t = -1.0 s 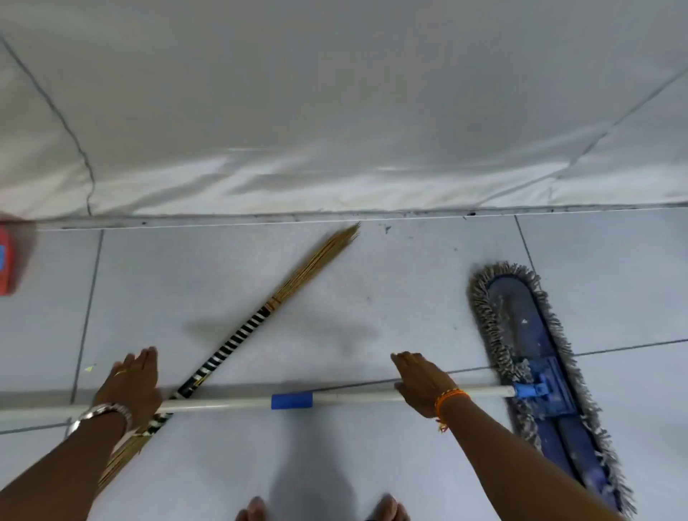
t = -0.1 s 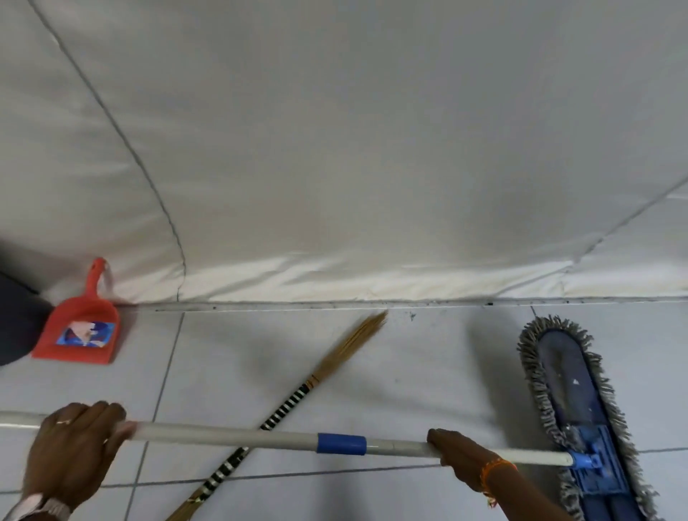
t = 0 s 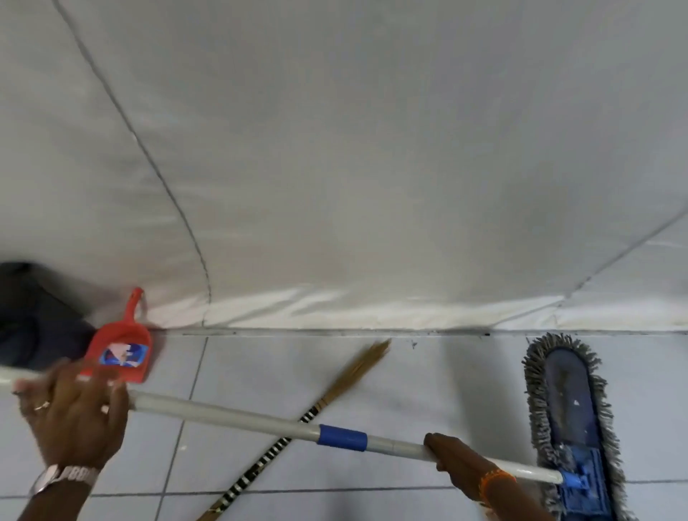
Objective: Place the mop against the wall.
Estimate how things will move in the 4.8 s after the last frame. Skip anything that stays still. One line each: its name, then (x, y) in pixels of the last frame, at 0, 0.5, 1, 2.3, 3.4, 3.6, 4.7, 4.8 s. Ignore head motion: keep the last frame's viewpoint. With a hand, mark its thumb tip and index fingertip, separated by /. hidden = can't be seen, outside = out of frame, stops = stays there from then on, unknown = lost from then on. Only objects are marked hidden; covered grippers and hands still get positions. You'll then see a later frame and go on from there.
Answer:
blue flat mop with white handle: (343, 438) (256, 266) hidden outside outside outside outside outside
right hand: (446, 456)/(436, 459) (410, 369)/(416, 386) (38, 450)/outside outside outside outside outside outside

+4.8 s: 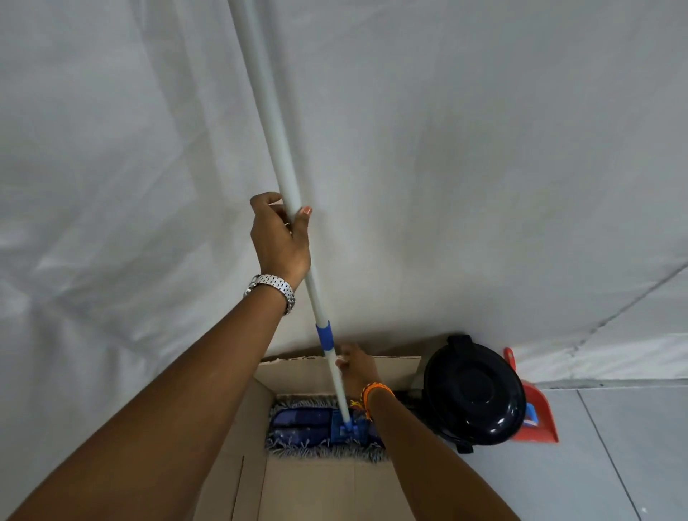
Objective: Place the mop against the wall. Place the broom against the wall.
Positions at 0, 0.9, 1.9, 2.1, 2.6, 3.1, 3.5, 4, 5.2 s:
straw broom with striped handle: hidden outside outside outside outside outside outside outside (245, 402)
left hand: (304, 207)/(282, 201) outside outside outside outside outside outside unknown
right hand: (342, 362)/(342, 356) outside outside outside outside outside outside outside (253, 442)/(253, 435)

